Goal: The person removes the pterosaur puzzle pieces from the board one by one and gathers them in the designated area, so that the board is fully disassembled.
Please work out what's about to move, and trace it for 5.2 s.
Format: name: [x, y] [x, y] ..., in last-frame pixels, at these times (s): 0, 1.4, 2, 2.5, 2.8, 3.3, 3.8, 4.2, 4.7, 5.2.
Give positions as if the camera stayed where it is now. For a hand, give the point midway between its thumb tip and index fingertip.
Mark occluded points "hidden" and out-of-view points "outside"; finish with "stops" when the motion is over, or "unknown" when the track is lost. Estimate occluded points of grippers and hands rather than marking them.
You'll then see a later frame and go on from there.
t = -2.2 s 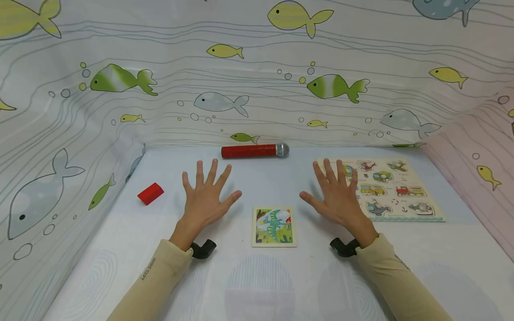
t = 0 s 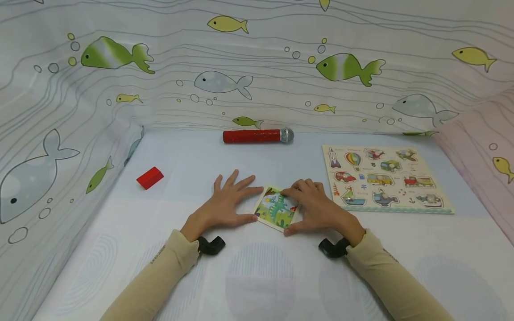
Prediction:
left hand: [256, 203] [262, 212] [262, 212] unknown
right hand: [277, 214] [268, 198] [269, 200] [269, 198] [269, 198] [271, 195] [271, 192] stops

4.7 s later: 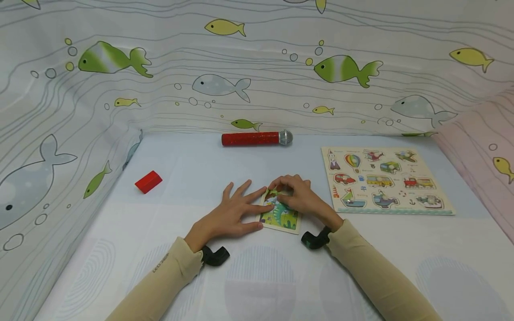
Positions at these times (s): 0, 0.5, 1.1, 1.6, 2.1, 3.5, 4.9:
brown and green corner jigsaw piece: [271, 195] [273, 194] [278, 174] [276, 171] [275, 171] [272, 158] [272, 158]
right hand: [269, 195] [268, 193] [275, 171] [273, 169] [272, 172] [268, 158] [278, 197]

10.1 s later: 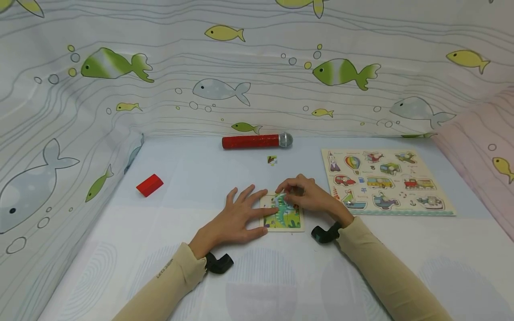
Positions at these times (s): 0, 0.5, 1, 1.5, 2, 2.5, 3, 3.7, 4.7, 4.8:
teal and white jigsaw piece: [281, 198] [282, 196] [289, 177] [290, 164] [287, 160] [289, 160] [288, 160] stops
right hand: [276, 196] [278, 192] [288, 175] [288, 160] [286, 157] [285, 161] [284, 161] [283, 160] [289, 173] [289, 177]

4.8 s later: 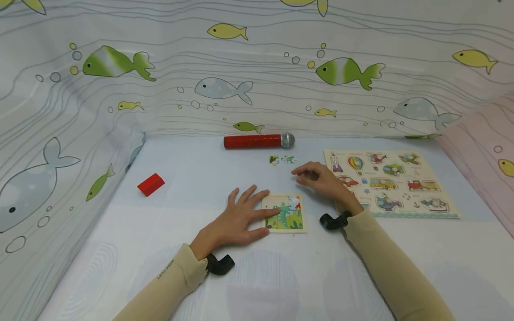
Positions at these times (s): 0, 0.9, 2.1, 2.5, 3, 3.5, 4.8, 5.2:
pale blue corner jigsaw piece: [295, 201] [295, 201] [294, 201] [292, 201] [292, 201] [293, 201] [302, 175] [308, 165]
right hand: [291, 178] [287, 207] [286, 206] [286, 204] [286, 203] [286, 202] [299, 174] [305, 165]

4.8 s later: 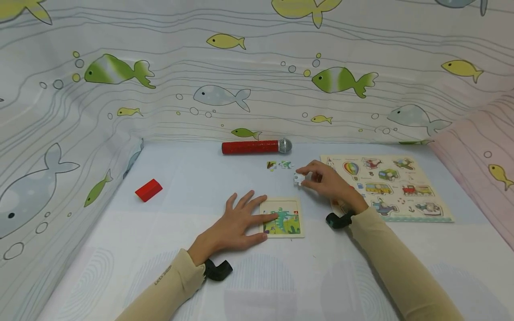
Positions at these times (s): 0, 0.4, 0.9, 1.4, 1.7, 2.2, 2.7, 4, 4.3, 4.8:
pale blue corner jigsaw piece: [299, 179] [305, 170] [303, 167] stops
right hand: [296, 179] [302, 169] [299, 167] [298, 165] [297, 164] [297, 165] [310, 155] [269, 212] [267, 216] [269, 217]

